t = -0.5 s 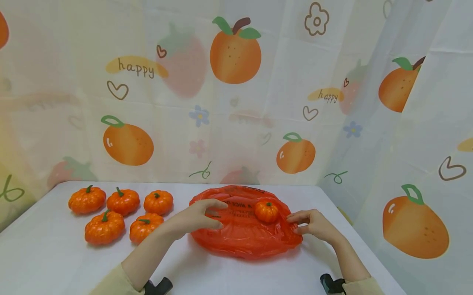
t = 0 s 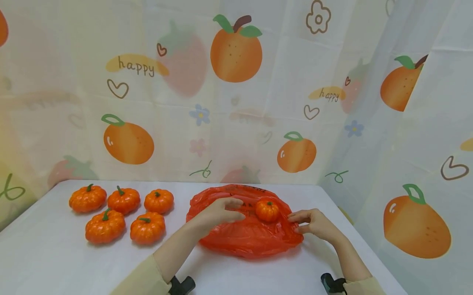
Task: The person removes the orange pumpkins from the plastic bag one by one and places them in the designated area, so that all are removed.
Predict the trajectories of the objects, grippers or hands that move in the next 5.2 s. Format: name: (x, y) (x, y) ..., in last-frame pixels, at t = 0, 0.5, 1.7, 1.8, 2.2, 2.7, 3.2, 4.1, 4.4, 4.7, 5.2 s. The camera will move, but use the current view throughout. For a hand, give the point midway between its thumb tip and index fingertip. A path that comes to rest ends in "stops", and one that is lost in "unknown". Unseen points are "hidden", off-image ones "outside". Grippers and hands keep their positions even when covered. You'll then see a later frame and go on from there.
left hand: (240, 208) (245, 203) (253, 201) (253, 201) (254, 201) (256, 202) (255, 204) (254, 205) (255, 207) (252, 205) (255, 202)

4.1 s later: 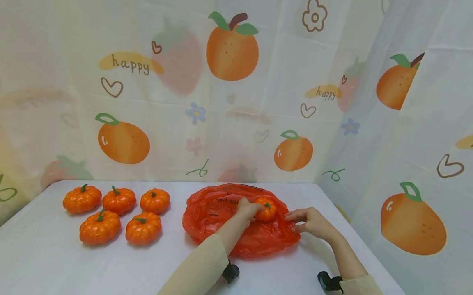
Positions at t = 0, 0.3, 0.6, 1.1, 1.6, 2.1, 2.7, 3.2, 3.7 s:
small orange pumpkin: (265, 209) (265, 209) (263, 209) (264, 205) (256, 196) (241, 188) (211, 178) (177, 164) hidden
left hand: (251, 204) (252, 206) (249, 204) (251, 201) (244, 191) (230, 184) (201, 175) (167, 160) unknown

